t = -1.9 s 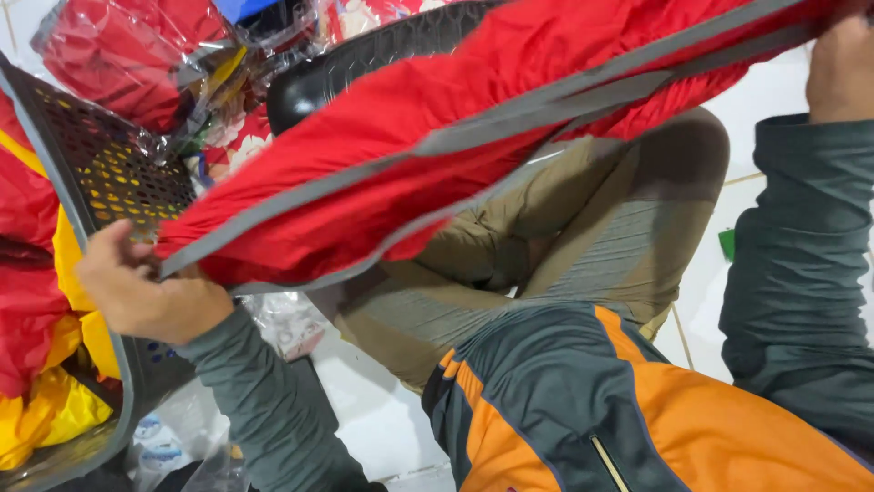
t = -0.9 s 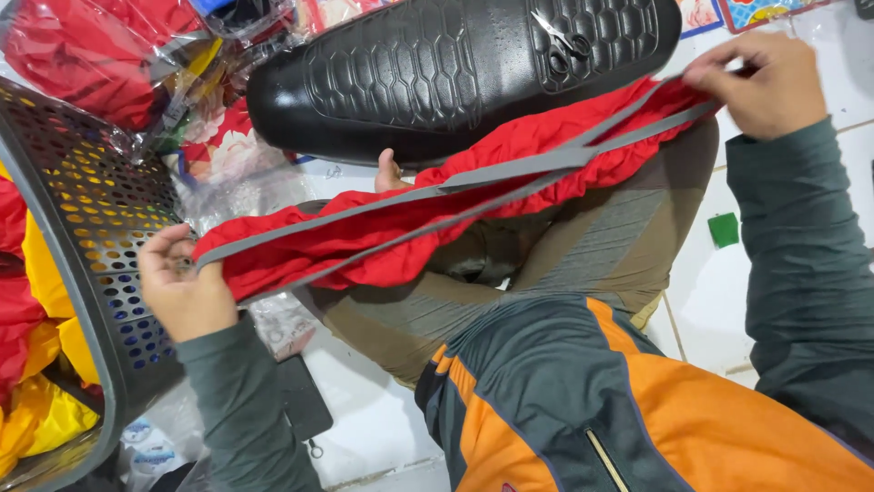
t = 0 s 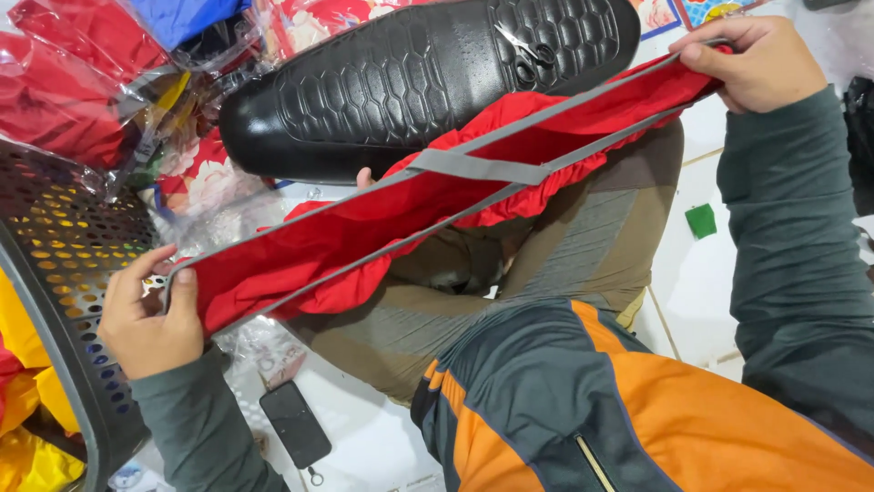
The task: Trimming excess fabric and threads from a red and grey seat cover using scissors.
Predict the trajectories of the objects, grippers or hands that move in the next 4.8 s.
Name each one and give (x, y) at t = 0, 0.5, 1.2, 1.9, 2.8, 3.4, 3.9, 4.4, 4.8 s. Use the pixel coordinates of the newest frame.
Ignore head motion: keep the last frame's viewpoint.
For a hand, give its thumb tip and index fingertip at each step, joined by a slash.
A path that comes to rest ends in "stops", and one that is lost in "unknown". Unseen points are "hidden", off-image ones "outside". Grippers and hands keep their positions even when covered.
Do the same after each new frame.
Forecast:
red seat cover with grey trim: (451, 194) (430, 182) (449, 215) (468, 227) (448, 256) (484, 220) (494, 218) (503, 214) (501, 209)
left hand: (180, 272)/(172, 247) (133, 323)/(128, 311) (271, 362)/(243, 356) (279, 354)/(248, 363) (296, 356)/(264, 357) (304, 342)/(272, 328) (367, 341)/(378, 342) (475, 272)/(473, 267) (461, 267)/(460, 254)
right hand: (679, 45)/(675, 50) (723, 21)/(721, 33) (661, 164)/(675, 173) (679, 171)/(697, 176) (647, 184)/(655, 188) (685, 175)/(692, 175) (684, 179)/(695, 179) (681, 178)/(693, 179) (690, 178)/(708, 171)

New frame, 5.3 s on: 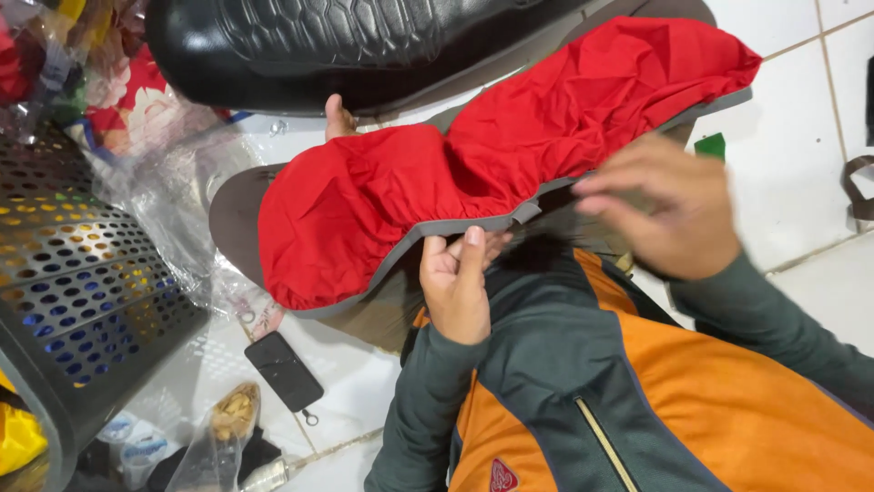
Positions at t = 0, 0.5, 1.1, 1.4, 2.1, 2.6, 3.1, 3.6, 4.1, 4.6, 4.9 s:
red seat cover with grey trim: (485, 157) (493, 161) (493, 158) (491, 159) (501, 151) (494, 140) (481, 159) (485, 151) (477, 169) (475, 156) (470, 156)
black-handled scissors: outside outside outside outside outside outside outside outside (561, 59) (549, 196) (538, 205)
left hand: (473, 232)/(466, 206) (514, 244)/(504, 219) (521, 231)/(513, 218) (513, 227)/(503, 212) (544, 222)/(509, 231) (519, 214)/(518, 209) (484, 207)/(491, 209) (491, 198)/(497, 201) (483, 210)/(486, 210) (469, 211)/(473, 215) (473, 209)/(475, 216)
right hand: (581, 197)/(587, 186) (547, 216)/(551, 211) (560, 212)/(555, 214) (568, 211)/(560, 226) (560, 194)/(555, 209) (522, 207)/(527, 218) unknown

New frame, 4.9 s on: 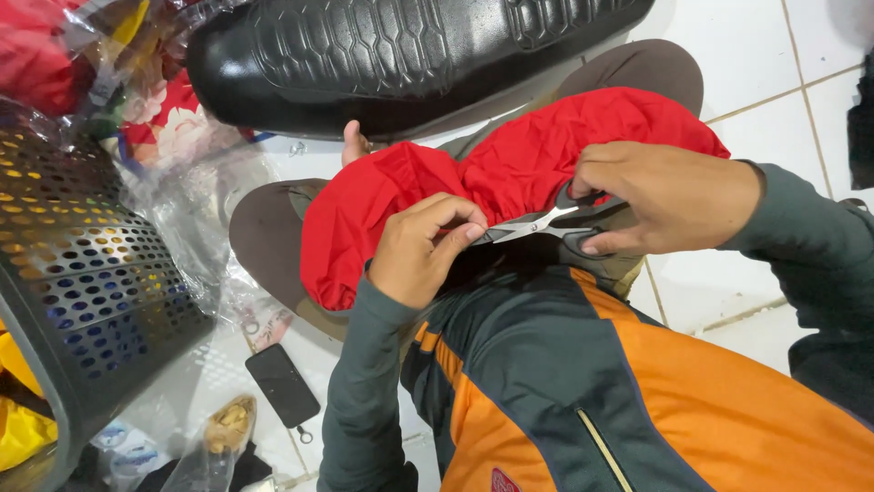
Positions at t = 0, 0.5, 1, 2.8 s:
red seat cover with grey trim: (478, 178) (479, 179) (475, 177) (502, 173)
left hand: (478, 223)/(480, 230) (488, 226)/(485, 237) (492, 229)/(487, 240) (395, 255)/(399, 251)

